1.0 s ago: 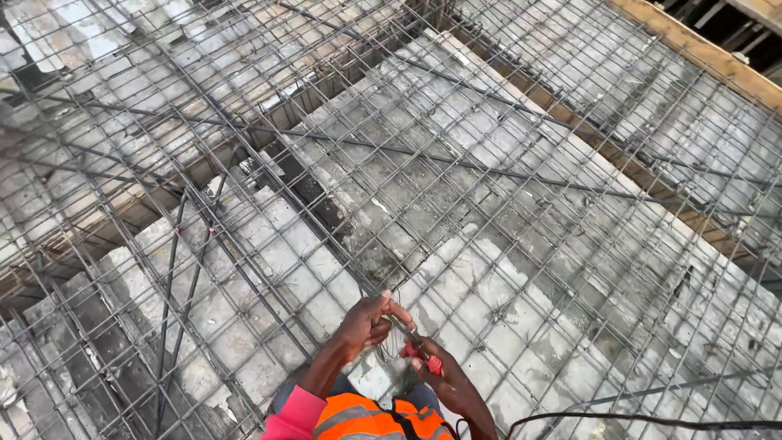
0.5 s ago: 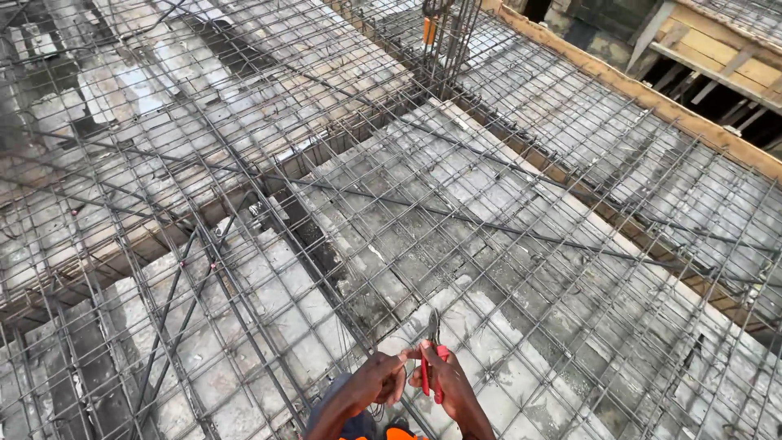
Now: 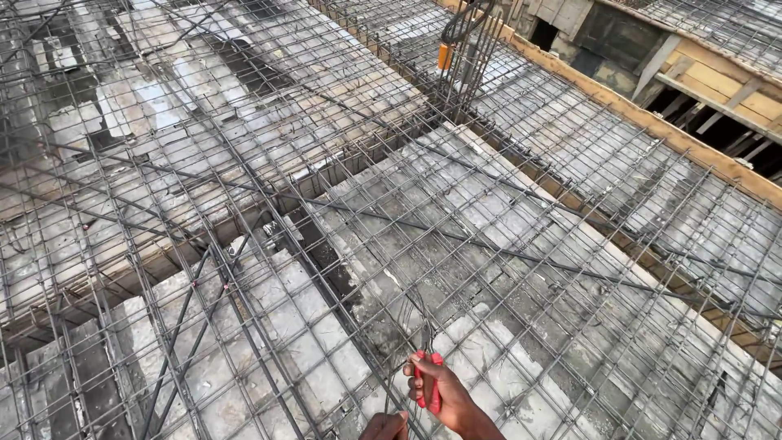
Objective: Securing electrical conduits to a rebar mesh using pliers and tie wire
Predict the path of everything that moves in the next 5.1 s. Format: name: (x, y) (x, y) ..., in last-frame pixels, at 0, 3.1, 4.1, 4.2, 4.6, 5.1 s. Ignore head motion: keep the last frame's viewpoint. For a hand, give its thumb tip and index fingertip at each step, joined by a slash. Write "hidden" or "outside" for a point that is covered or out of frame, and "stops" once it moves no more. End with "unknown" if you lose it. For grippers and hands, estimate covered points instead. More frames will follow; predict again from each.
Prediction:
red-handled pliers: (426, 364) (447, 342) (445, 308) (443, 305) (452, 281) (461, 292)
thin metal tie wire: (403, 348) (391, 368) (426, 333) (427, 332) (428, 314) (438, 326)
left hand: (406, 425)/(407, 429) (337, 367)/(339, 366) (410, 336)/(417, 341) (413, 333)/(417, 339) (402, 316)/(410, 328) (415, 334)/(420, 348)
right hand: (411, 362)/(414, 360) (439, 352)/(439, 350) (434, 317)/(429, 305) (433, 314)/(428, 305) (438, 288)/(439, 289) (446, 298)/(445, 297)

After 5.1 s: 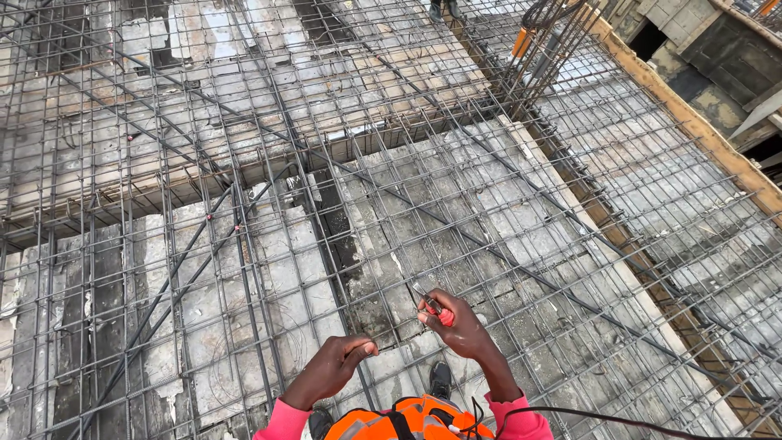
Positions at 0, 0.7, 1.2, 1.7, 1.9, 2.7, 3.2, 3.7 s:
red-handled pliers: (437, 312) (447, 312) (445, 329) (454, 343) (462, 340) (375, 340) (428, 348) (416, 350)
thin metal tie wire: (401, 341) (396, 332) (385, 328) (419, 339) (401, 354) (324, 348) (367, 368) (378, 372)
left hand: (372, 343)/(377, 357) (371, 323)/(380, 333) (371, 314)/(378, 311) (417, 337)/(421, 349) (403, 357)/(403, 362) (304, 352)/(317, 349) (365, 368)/(362, 369) (376, 367)/(372, 371)
right hand: (418, 314)/(419, 311) (428, 319)/(428, 316) (428, 333)/(428, 330) (440, 351)/(438, 346) (452, 351)/(450, 349) (365, 350)/(368, 349) (424, 356)/(423, 357) (414, 359)/(414, 360)

